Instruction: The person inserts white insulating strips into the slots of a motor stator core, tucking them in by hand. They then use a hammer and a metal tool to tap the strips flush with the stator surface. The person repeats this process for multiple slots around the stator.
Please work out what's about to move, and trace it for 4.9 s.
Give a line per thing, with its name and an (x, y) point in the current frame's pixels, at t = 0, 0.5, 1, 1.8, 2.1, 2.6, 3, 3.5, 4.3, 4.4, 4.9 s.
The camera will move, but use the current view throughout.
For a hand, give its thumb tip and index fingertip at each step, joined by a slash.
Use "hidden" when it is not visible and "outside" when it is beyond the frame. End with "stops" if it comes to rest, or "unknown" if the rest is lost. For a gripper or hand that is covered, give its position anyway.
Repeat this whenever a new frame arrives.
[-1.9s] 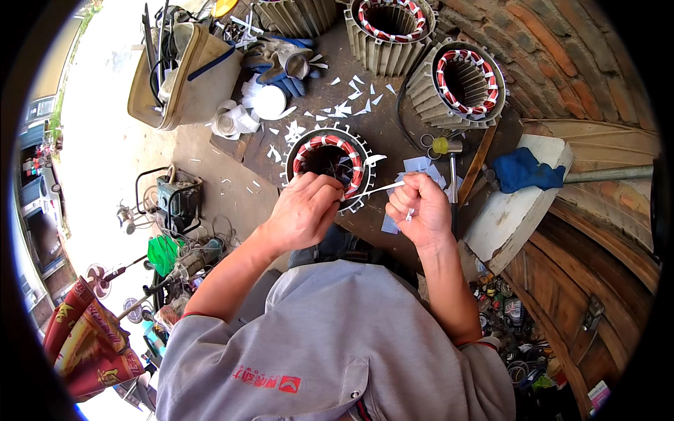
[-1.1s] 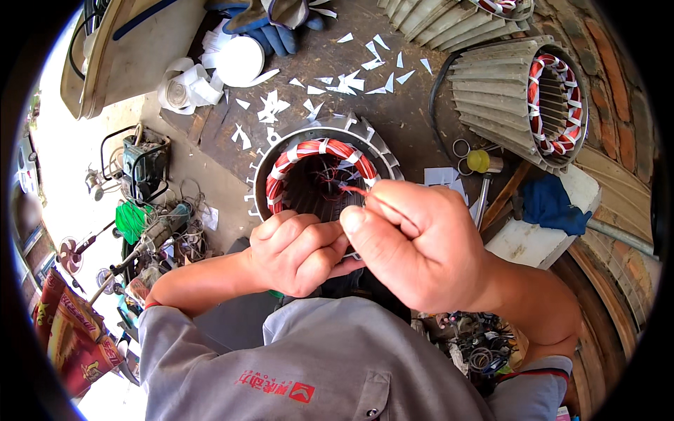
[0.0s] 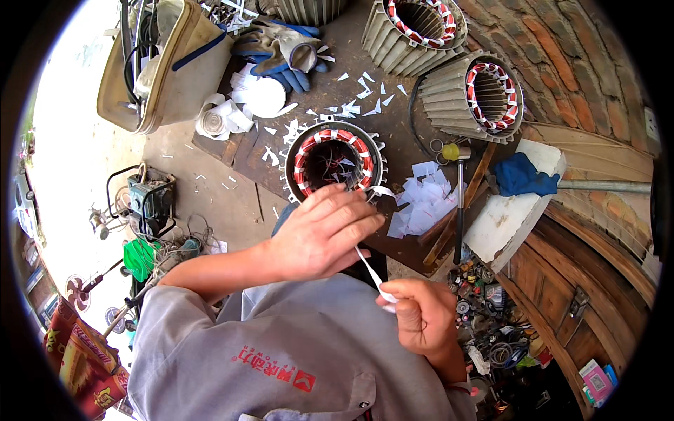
white binding tape strip: (371, 272) (348, 279) (331, 222) (358, 243) (364, 244) (352, 229) (351, 223) (337, 212) (336, 212) (337, 212) (336, 202)
thin red wire lacing needle: hidden hidden hidden (365, 232) hidden hidden hidden hidden hidden hidden (361, 216)
left hand: (364, 252)/(372, 225) (338, 291)/(341, 269) (332, 268)/(335, 259) (336, 261)/(344, 260) (329, 251)/(333, 249) (340, 198)/(349, 185) (327, 168)/(332, 151) (306, 184)/(303, 181) (333, 225)/(324, 220) (331, 224)/(324, 221) (322, 205)/(315, 202)
right hand: (396, 293)/(391, 287) (390, 267)/(380, 253) (324, 276)/(335, 280) (389, 228)/(391, 239) (385, 202)/(389, 216) (369, 217)/(373, 214) (361, 235)/(367, 225) (349, 220)/(351, 223) (340, 222)/(338, 212) (342, 222)/(339, 213) (370, 225)/(376, 209)

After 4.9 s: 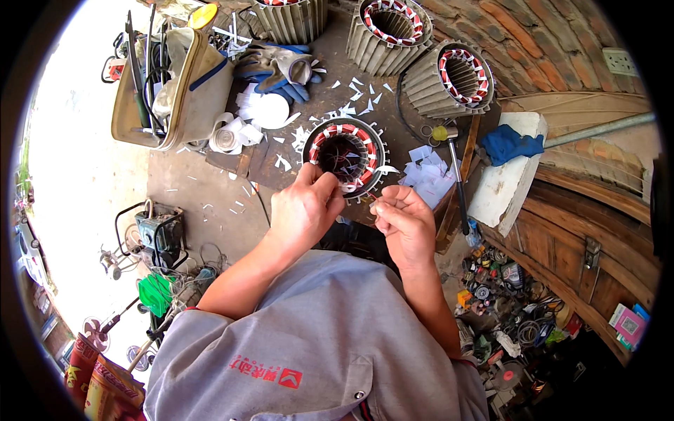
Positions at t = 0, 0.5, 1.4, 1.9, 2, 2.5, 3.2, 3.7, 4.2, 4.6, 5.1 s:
white binding tape strip: (349, 188) (370, 198) (366, 194) (362, 188) (362, 188) (357, 187) (353, 188) (357, 191) (374, 179) (368, 195) (373, 186)
thin red wire lacing needle: (373, 197) (387, 215) hidden hidden hidden hidden hidden hidden hidden hidden hidden
left hand: (337, 193)/(330, 191) (352, 186)/(347, 182) (347, 179)/(348, 176) (350, 186)/(352, 179) (352, 185)/(356, 178) (342, 174)/(344, 170) (339, 177)/(346, 175) (347, 175)/(345, 172) (352, 192)/(348, 180) (361, 204)/(358, 187) (359, 205)/(352, 195)
right hand: (382, 203)/(384, 189) (396, 232)/(390, 227) (366, 202)/(371, 202) (363, 197)/(372, 206) (363, 197)/(371, 206) (361, 197)/(370, 204) (358, 197)/(367, 206) (361, 194)/(368, 204) (395, 167)/(391, 186) (377, 175)/(385, 197) (380, 170)/(398, 186)

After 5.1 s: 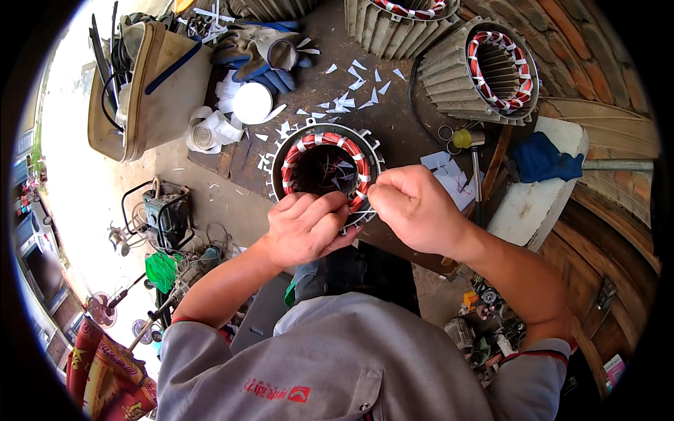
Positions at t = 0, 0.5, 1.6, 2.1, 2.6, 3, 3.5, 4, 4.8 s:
white binding tape strip: (363, 213) (362, 206) (345, 188) (345, 192) (374, 218) (376, 217) (354, 194) (345, 197) (352, 200)
left hand: (350, 224)/(340, 214) (369, 220)/(356, 194) (348, 194)/(344, 197) (348, 192)/(343, 197) (357, 210)/(350, 208) (358, 210)/(353, 206) (345, 187)/(345, 196) (337, 177)/(337, 194) (353, 221)/(343, 208)
right hand: (375, 192)/(396, 214) (377, 199)/(377, 207) (362, 202)/(356, 182) (362, 199)/(354, 182) (389, 230)/(405, 223) (458, 201)/(473, 212) (365, 215)/(369, 188) (354, 203)/(353, 190) (362, 204)/(355, 196)

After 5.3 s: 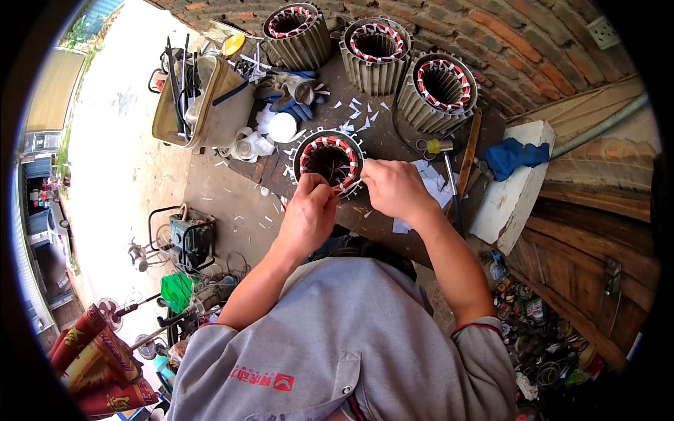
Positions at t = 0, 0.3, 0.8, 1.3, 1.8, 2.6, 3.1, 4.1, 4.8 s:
left hand: (334, 198)/(332, 196) (333, 203)/(331, 198) (336, 207)/(343, 196) (336, 210)/(340, 202) (334, 209)/(339, 200) (347, 201)/(352, 196) (339, 190)/(349, 185) (338, 195)/(335, 191) (338, 196)/(337, 197)
right hand: (367, 175)/(372, 176) (369, 184)/(364, 180) (365, 191)/(362, 188) (370, 190)/(368, 189) (365, 182)/(369, 180) (360, 168)/(367, 177) (351, 210)/(359, 190) (345, 180)/(347, 182) (348, 201)/(350, 191)

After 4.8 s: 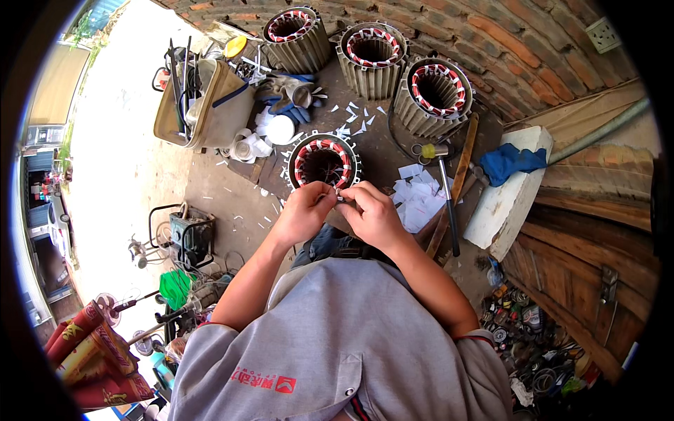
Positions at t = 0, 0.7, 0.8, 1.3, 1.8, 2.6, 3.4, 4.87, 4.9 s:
white binding tape strip: (338, 195) (334, 190) (335, 191) (337, 192) (342, 191) (345, 206) (339, 211) (335, 235) (337, 237)
long steel scissors: (422, 148) (422, 148) (422, 148) (422, 148) (422, 148) (422, 148) (422, 148) (446, 216) (445, 224)
left hand: (333, 199)/(331, 199) (321, 212)/(326, 198) (323, 214)/(332, 197) (329, 213)/(331, 204) (330, 218)/(334, 208) (342, 218)/(340, 209) (334, 206)/(341, 200) (340, 221)/(341, 213) (342, 222)/(343, 213)
right hand: (342, 204)/(343, 194) (355, 191)/(349, 188) (358, 191)/(353, 189) (355, 193)/(355, 191) (357, 191)/(362, 192) (351, 211)/(344, 208) (444, 187)/(449, 184) (441, 255)/(442, 251) (440, 271)/(442, 266)

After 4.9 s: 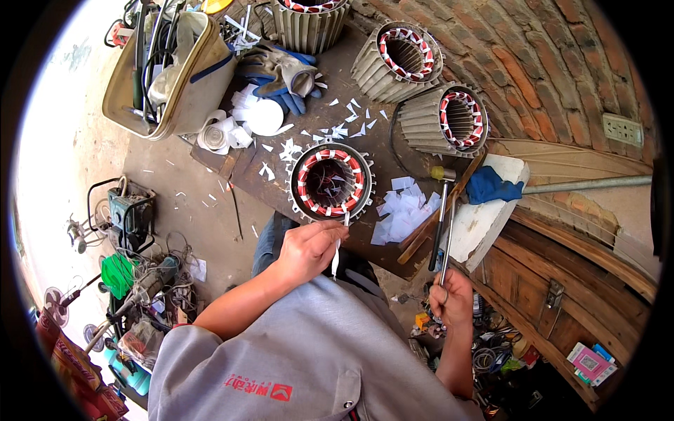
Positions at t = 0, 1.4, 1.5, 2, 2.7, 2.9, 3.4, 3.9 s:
white binding tape strip: (336, 255) (347, 257) (346, 258) (401, 224) (251, 98) hidden hidden hidden
long steel scissors: (447, 248) (390, 202) (392, 205) (443, 229) (423, 154) stops
yellow-faced mallet with metal handle: (443, 203) (443, 203) (443, 203) (443, 203) (443, 203) (443, 203) (440, 200) (455, 230)
flat bamboo stick: (451, 202) (451, 202) (451, 202) (451, 202) (451, 202) (451, 202) (443, 200) (470, 221)
left hand: (339, 237)/(343, 230) (355, 244)/(355, 238) (355, 246)/(356, 241) (392, 208)/(397, 205) (258, 110)/(249, 115) (233, 138)/(226, 127) (236, 168)/(221, 144) (299, 234)/(294, 216)
right hand: (431, 285)/(431, 279) (433, 208)/(436, 205) (438, 214)/(437, 210) (449, 266)/(448, 261) (393, 156)/(394, 161) (410, 171)/(416, 167) (422, 203)/(437, 202) (432, 234)/(441, 231)

